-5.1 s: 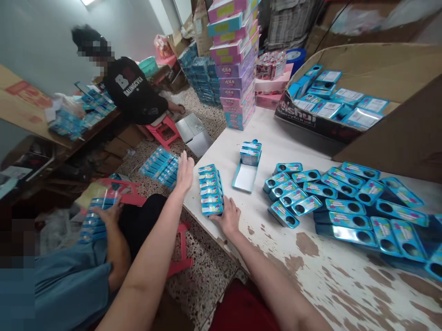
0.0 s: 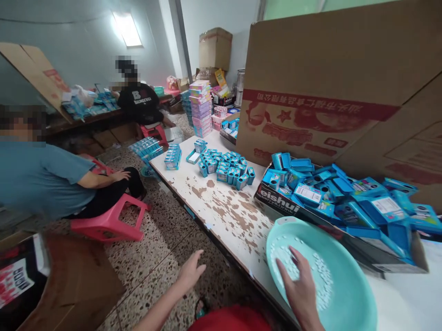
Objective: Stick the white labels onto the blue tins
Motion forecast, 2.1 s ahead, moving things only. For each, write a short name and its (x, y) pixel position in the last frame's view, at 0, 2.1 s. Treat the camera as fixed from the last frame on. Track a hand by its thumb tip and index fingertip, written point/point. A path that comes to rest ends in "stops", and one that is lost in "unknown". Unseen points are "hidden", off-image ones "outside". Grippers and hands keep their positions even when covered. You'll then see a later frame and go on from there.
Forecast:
bunch of blue tins: (227, 167) (205, 146)
left hand: (202, 265)/(204, 251) (192, 157)/(191, 155)
right hand: (281, 262)/(291, 247) (225, 155)/(230, 155)

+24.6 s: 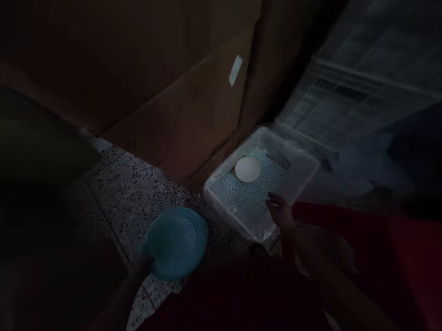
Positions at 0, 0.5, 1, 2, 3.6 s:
teal plastic basin: hidden (171, 235) (173, 245) hidden (177, 232)
small yellow and white scoop bowl: (247, 169) (247, 169) (247, 169) (247, 169) (243, 196)
right hand: (266, 198)/(266, 194) (212, 202)/(212, 197) (215, 216)/(213, 211) (257, 175)/(258, 174) (241, 204)/(239, 196)

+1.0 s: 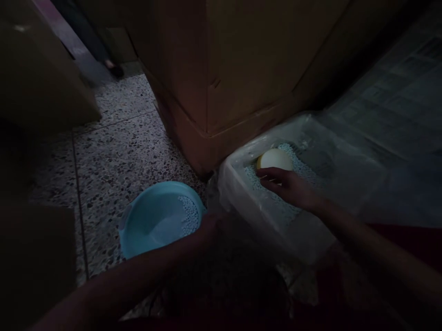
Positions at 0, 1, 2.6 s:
teal plastic basin: (162, 222) hidden (178, 198)
small yellow and white scoop bowl: (275, 163) (275, 163) (267, 193)
right hand: (262, 182)/(255, 175) (325, 145)/(325, 146) (284, 190)/(279, 179)

